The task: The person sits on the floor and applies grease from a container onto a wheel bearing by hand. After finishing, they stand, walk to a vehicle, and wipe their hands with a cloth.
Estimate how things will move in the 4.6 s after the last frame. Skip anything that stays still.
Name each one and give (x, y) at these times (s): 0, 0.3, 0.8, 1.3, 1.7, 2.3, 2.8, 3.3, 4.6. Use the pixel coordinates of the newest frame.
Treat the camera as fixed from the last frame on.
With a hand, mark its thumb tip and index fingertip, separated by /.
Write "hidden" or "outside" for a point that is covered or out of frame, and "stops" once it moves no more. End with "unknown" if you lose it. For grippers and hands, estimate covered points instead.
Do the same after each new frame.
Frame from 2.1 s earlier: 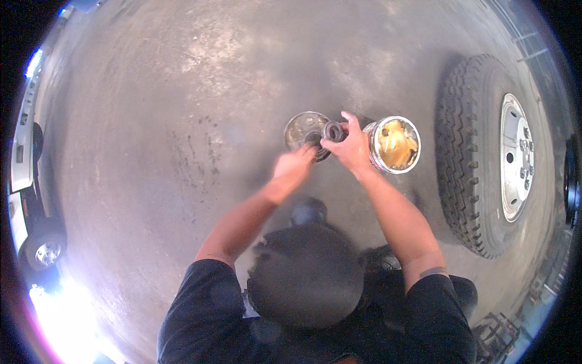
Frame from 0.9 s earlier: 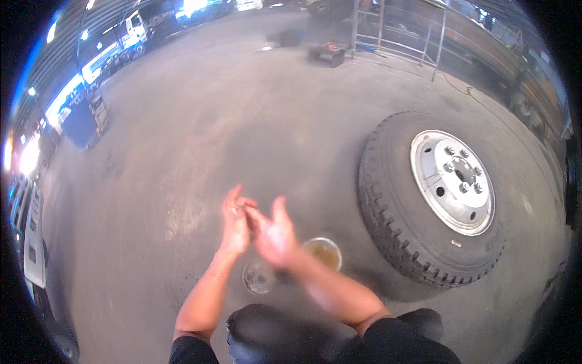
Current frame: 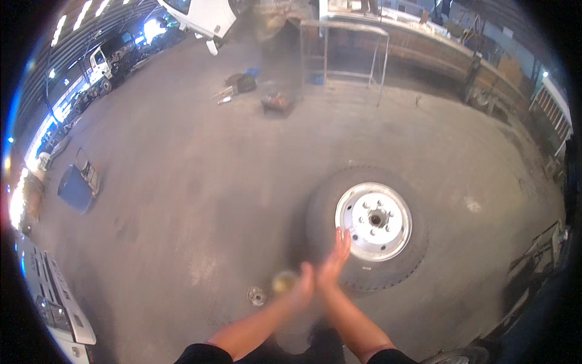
left hand: (303, 266)/(325, 268) (241, 283)/(262, 282) (162, 275)/(165, 278) (243, 320)/(246, 311) (218, 303)/(214, 304) (415, 272)/(410, 267) (417, 269)/(412, 264) (490, 230)/(484, 229) (518, 195)/(515, 196)
right hand: (335, 249)/(339, 231) (328, 268)/(338, 261) outside outside outside outside (491, 322)/(486, 326) (519, 283)/(515, 289) (553, 223)/(550, 229)

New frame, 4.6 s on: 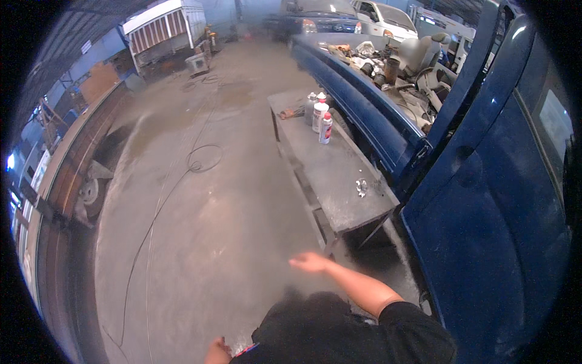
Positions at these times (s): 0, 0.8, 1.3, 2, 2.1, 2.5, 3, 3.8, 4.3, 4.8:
left hand: (219, 333)/(221, 337) (190, 242)/(189, 244) (264, 189)/(263, 189) (400, 308)/(396, 306) (415, 315)/(410, 313) outside outside unknown
right hand: (290, 261)/(295, 256) (314, 146)/(294, 146) (332, 328)/(329, 330) outside outside outside unknown

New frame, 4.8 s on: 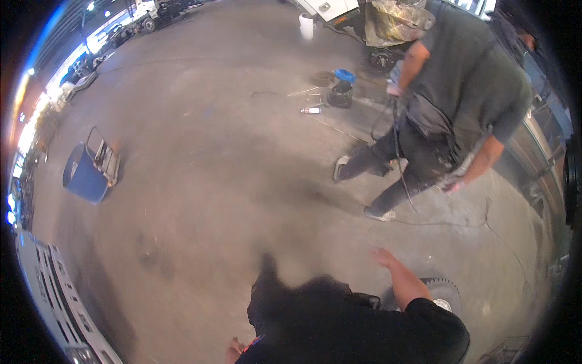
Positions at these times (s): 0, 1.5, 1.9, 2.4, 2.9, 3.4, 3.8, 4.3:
round red and grey cloth rag: hidden (374, 145) (376, 144) (386, 106) (375, 97) (390, 295) outside outside
left hand: (232, 333)/(240, 339) (248, 145)/(238, 149) (252, 126)/(243, 130) (296, 107)/(294, 109) (380, 92)/(392, 105) (404, 262)/(380, 304) (407, 363)/outside outside
right hand: (366, 251)/(369, 244) (370, 149)/(374, 152) (373, 147)/(374, 148) (398, 110)/(395, 104) (362, 99)/(380, 98) (393, 291)/(393, 302) outside outside

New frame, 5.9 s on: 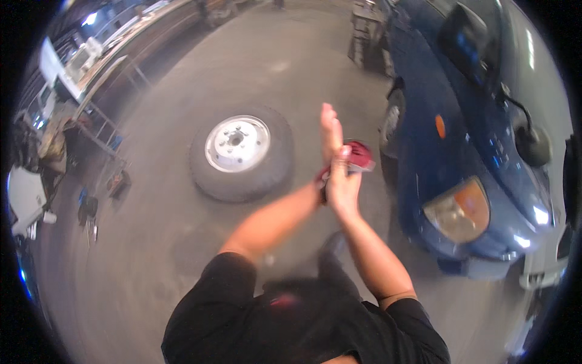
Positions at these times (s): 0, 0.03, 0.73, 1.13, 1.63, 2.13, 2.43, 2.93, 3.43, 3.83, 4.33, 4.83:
round red and grey cloth rag: (350, 164) (353, 151) (315, 45) (325, 18) (335, 21) (318, 5) (313, 3) outside outside outside outside outside
left hand: (314, 123)/(313, 108) (339, 127)/(325, 105) (297, 55)/(319, 50) (292, 21)/(309, 27) (337, 1)/(341, 9) outside outside outside outside outside outside outside
right hand: (366, 154)/(359, 154) (362, 142)/(353, 143) (314, 37)/(313, 40) (317, 19)/(319, 20) (331, 21)/(330, 26) (318, 2)/(316, 9) (308, 2)/(309, 4) outside outside outside outside outside

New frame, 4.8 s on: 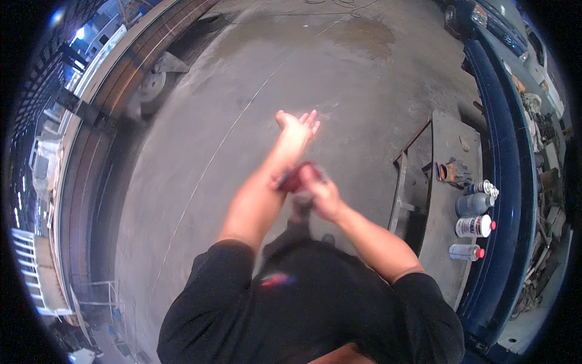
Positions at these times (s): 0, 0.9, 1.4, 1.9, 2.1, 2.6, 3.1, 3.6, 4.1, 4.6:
round red and grey cloth rag: (298, 178) (337, 35) (393, 23) (394, 5) (415, 9) (453, 16) (467, 18) (487, 32) (481, 32) (474, 48)
left hand: (286, 110)/(297, 116) (350, 61)/(350, 56) (382, 21)/(383, 27) (401, 35)/(407, 38) (416, 26)/(422, 28) (448, 1)/outside (467, 2)/(475, 16) (476, 16)/(485, 27) (473, 20)/(480, 25) (468, 43)/(468, 45)
right hand: (316, 160)/(294, 164) (334, 31)/(334, 33) (401, 18)/(396, 16) (401, 6)/(401, 7) (415, 4)/(417, 14) (450, 11)/(449, 14) (464, 14)/(463, 17) (481, 27)/(485, 31) (479, 29)/(478, 30) (472, 43)/(476, 49)

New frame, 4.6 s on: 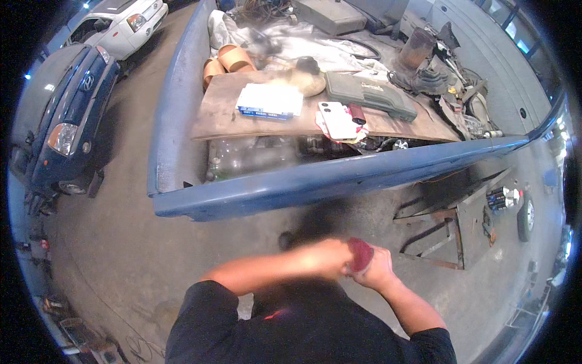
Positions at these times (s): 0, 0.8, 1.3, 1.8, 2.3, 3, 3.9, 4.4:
round red and grey cloth rag: (358, 256) (383, 252) (372, 272) hidden hidden (363, 226) (392, 251) (396, 274)
left hand: (342, 275)/(343, 270) (378, 244)/(385, 252) (373, 254)/(379, 262) (373, 257)/(377, 264) (373, 260)/(374, 267) (360, 220)/(364, 228) (400, 239)/(398, 251) (416, 232)/(424, 240)
right hand: (344, 267)/(352, 247) (397, 231)/(398, 225) (378, 251)/(376, 248) (370, 254)/(367, 251) (363, 249)/(363, 245) (401, 246)/(376, 228) (418, 280)/(432, 262) (414, 261)/(417, 245)

